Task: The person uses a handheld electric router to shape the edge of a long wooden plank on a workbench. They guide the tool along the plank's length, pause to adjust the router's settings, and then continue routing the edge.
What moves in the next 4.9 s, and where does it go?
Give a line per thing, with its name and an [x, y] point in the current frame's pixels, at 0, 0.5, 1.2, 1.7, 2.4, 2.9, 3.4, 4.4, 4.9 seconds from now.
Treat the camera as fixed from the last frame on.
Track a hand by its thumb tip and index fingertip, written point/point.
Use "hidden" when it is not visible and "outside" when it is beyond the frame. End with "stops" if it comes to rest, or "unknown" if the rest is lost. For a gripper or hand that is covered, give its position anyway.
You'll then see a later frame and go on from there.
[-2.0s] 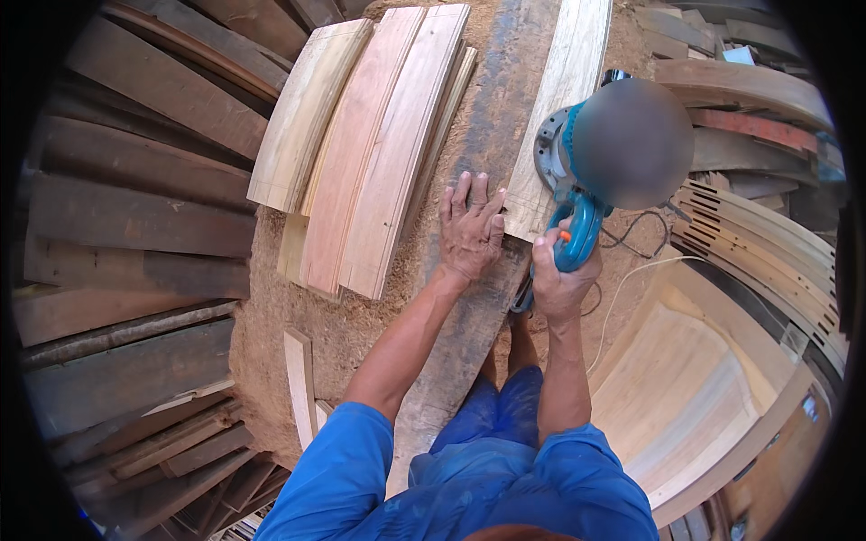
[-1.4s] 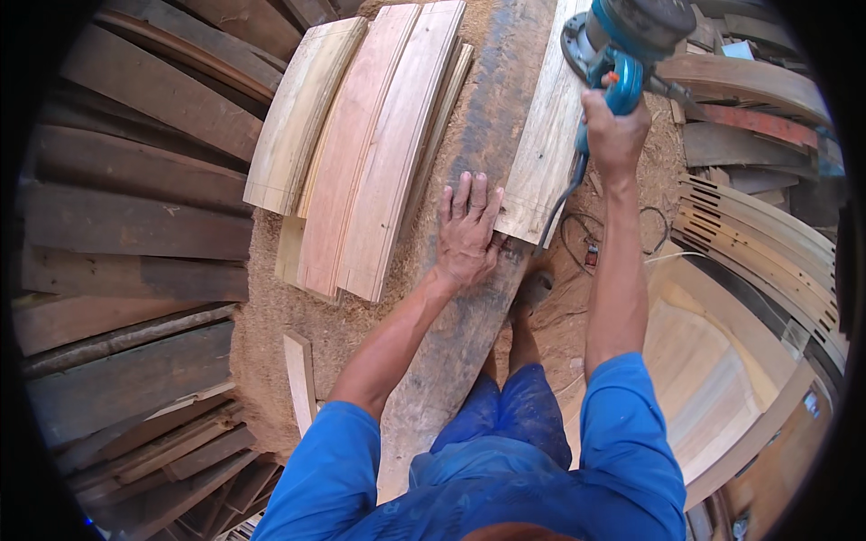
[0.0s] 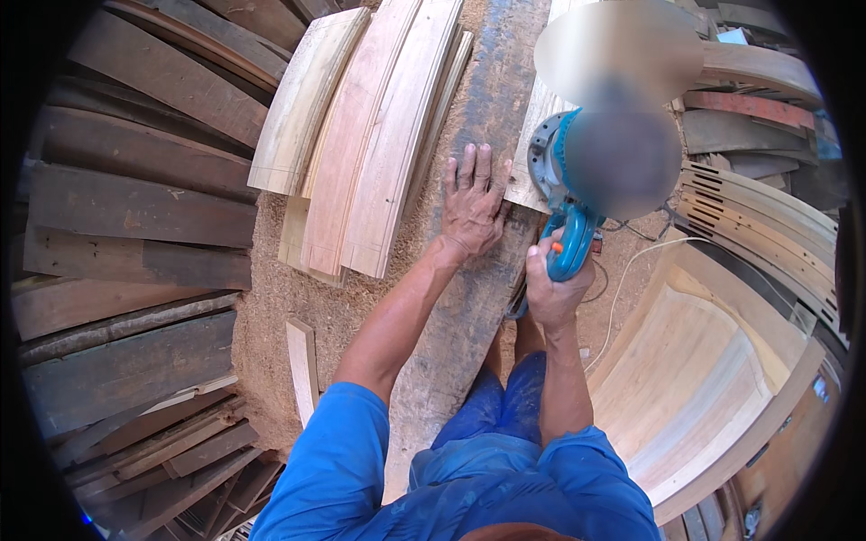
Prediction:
teal handheld electric router: [595, 169] [616, 25] [584, 211] [593, 186] [602, 116] [572, 232] [613, 93] outside outside
long pale wooden plank: [548, 84] [548, 84] [548, 84] [548, 84] [548, 84] [548, 84] [548, 84] [574, 18] [573, 17]
left hand: [506, 204]/[509, 162] [500, 208]/[503, 165] [506, 193]/[510, 155] [506, 197]/[509, 157] [503, 191]/[502, 153] [500, 197]/[507, 160] [503, 206]/[507, 166] [540, 84]/[527, 86] [530, 86]/[516, 91]
right hand: [535, 251]/[552, 237] [584, 81]/[591, 65] [525, 291]/[538, 282] [534, 260]/[546, 248] [556, 193]/[566, 178] [511, 308]/[524, 297] [565, 171]/[578, 158] outside outside

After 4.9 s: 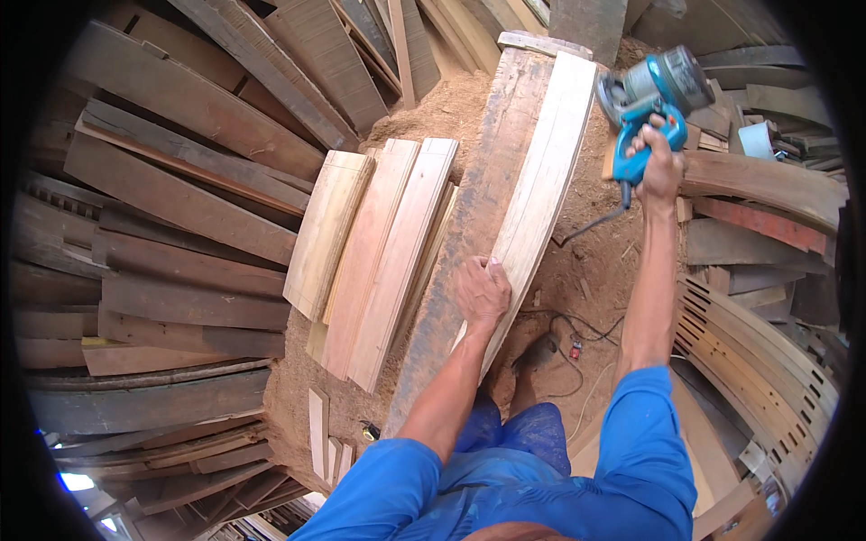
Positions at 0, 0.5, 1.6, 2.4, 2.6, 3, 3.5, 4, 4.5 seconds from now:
teal handheld electric router: [649, 103] [632, 314] [570, 375] [550, 376] [545, 378] [563, 386] [577, 382] [594, 378] [600, 391]
long pale wooden plank: [540, 200] [532, 222] [528, 232] [528, 232] [528, 232] [528, 232] [528, 232] [525, 225] [515, 260]
left hand: [495, 262]/[484, 263] [506, 250]/[485, 233] [592, 317]/[575, 327] [560, 330]/[559, 333] [547, 342]/[540, 344] [571, 329]/[564, 337] [582, 319]/[575, 330] [517, 287]/[496, 238] [499, 294]/[492, 236]
right hand: [647, 127]/[651, 115] [614, 374]/[620, 351] [559, 447]/[566, 434] [545, 453]/[553, 434] [544, 448]/[554, 430] [556, 453]/[570, 443] [567, 452]/[577, 436] [581, 415]/[588, 400] [592, 416]/[601, 403]

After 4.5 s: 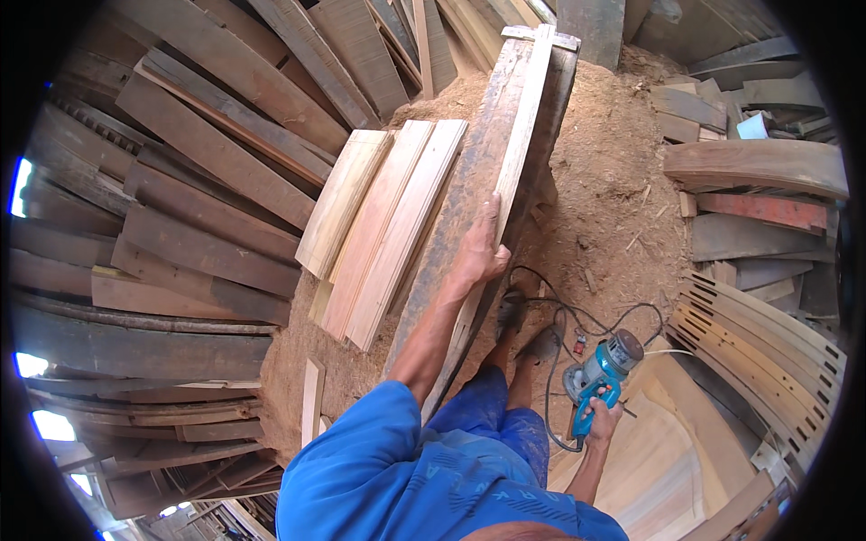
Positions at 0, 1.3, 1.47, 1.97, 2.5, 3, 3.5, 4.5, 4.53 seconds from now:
teal handheld electric router: [602, 373] [655, 178] [641, 112] [589, 72] [592, 54] [596, 32] [589, 124] [589, 78] [588, 75]
long pale wooden plank: [507, 196] [527, 171] [528, 165] [524, 151] stops
left hand: [497, 249]/[491, 191] [511, 204]/[493, 192] [511, 204]/[495, 193] [515, 209]/[501, 194] stops
right hand: [594, 399]/[603, 387] [637, 245]/[648, 225] [625, 173]/[634, 155] [561, 127]/[573, 115] [572, 103]/[582, 93] [582, 70]/[591, 61] [546, 187]/[562, 176] [558, 137]/[569, 125] [558, 135]/[569, 123]

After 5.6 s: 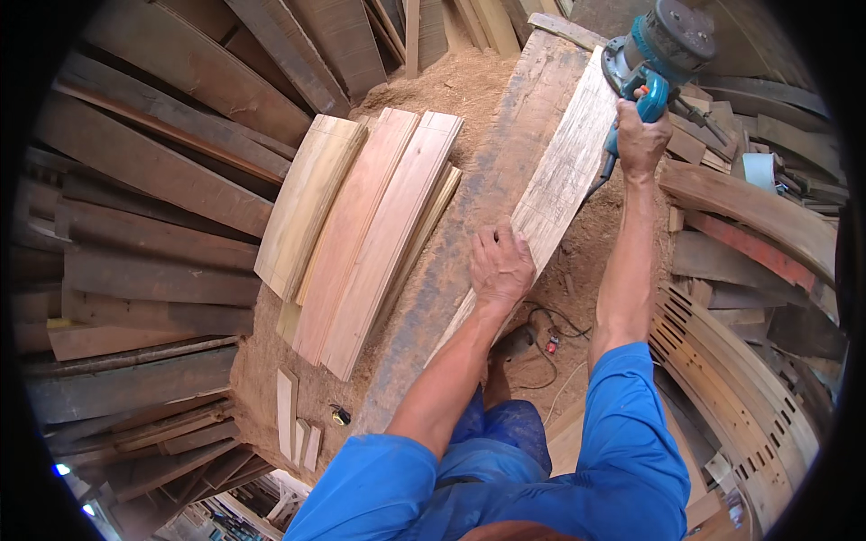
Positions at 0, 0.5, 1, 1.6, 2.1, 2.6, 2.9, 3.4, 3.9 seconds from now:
teal handheld electric router: [655, 58] [605, 206] [618, 164] [648, 91] [575, 260] [582, 241] [595, 217] [617, 171] [642, 95]
long pale wooden plank: [552, 200] [537, 205] [519, 250] [519, 252] [519, 239] [514, 244] [516, 244] [519, 246] [517, 253]
left hand: [520, 238]/[505, 218] [523, 231]/[507, 212] [476, 305]/[468, 285] [481, 306]/[472, 286] [479, 303]/[470, 285] [481, 304]/[473, 286] [484, 304]/[474, 286] [481, 305]/[473, 285] [477, 303]/[469, 284]
right hand: [627, 105]/[635, 94] [541, 273]/[560, 259] [559, 224]/[577, 209] [610, 137]/[623, 125] [516, 319]/[533, 306] [514, 303]/[532, 290] [531, 280]/[550, 267] [566, 224]/[581, 211] [606, 135]/[615, 122]

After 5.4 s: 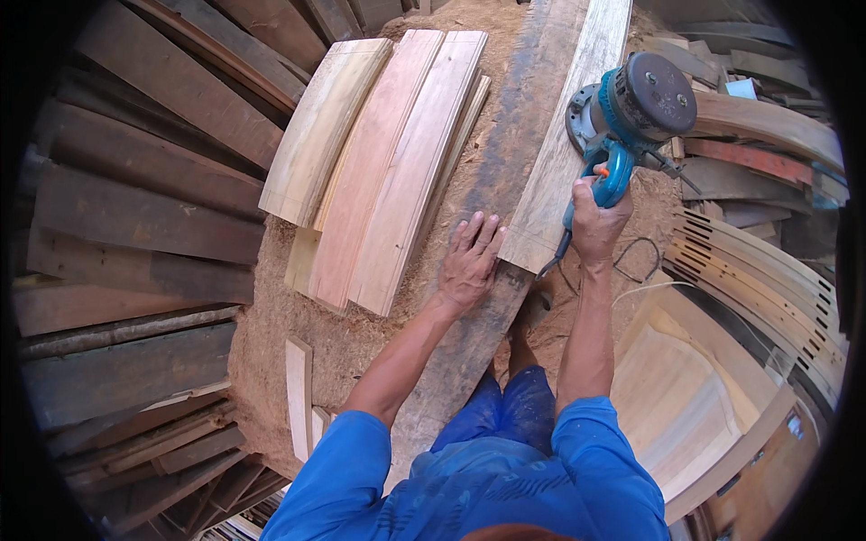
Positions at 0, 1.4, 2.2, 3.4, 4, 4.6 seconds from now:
teal handheld electric router: [629, 119] [591, 231] [634, 87] [567, 274] [628, 116] [574, 250]
right hand: [580, 183]/[592, 169] [522, 299]/[540, 288] [600, 132]/[610, 122] [501, 335]/[515, 328] [592, 162]/[600, 150] [514, 317]/[529, 306]

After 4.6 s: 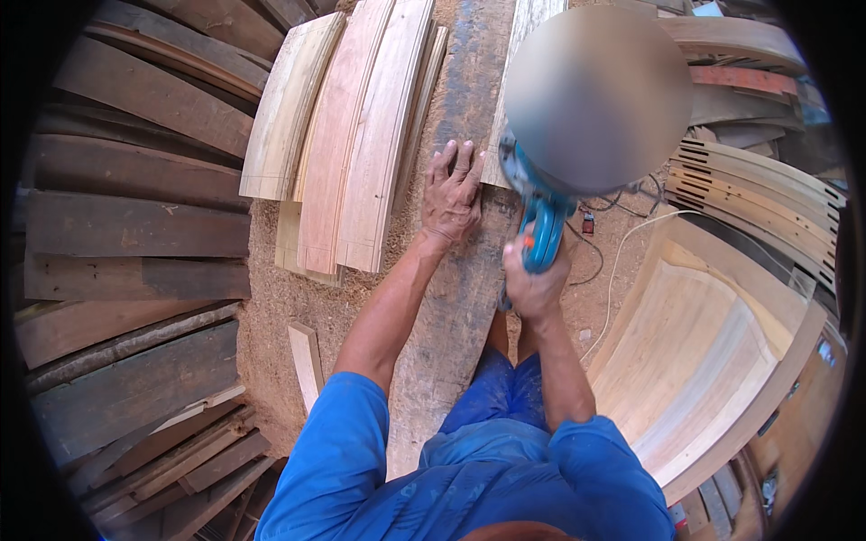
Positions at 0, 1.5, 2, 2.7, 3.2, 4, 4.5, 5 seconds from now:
teal handheld electric router: [562, 162] [569, 150] [559, 189] [574, 66] [550, 214] outside outside outside
long pale wooden plank: [514, 61] [514, 61] [514, 61] [514, 61] [514, 61] outside outside outside
left hand: [476, 187]/[480, 154] [482, 186]/[483, 154] [482, 192]/[483, 158] [479, 183]/[480, 151] [478, 190]/[482, 158] [503, 70]/[491, 51] [515, 67]/[502, 64] [508, 69]/[497, 68]
right hand: [511, 246]/[525, 232] [516, 238]/[528, 227] [504, 268]/[516, 259] [540, 136]/[548, 122] [495, 291]/[510, 279] [554, 51]/[563, 39] outside outside

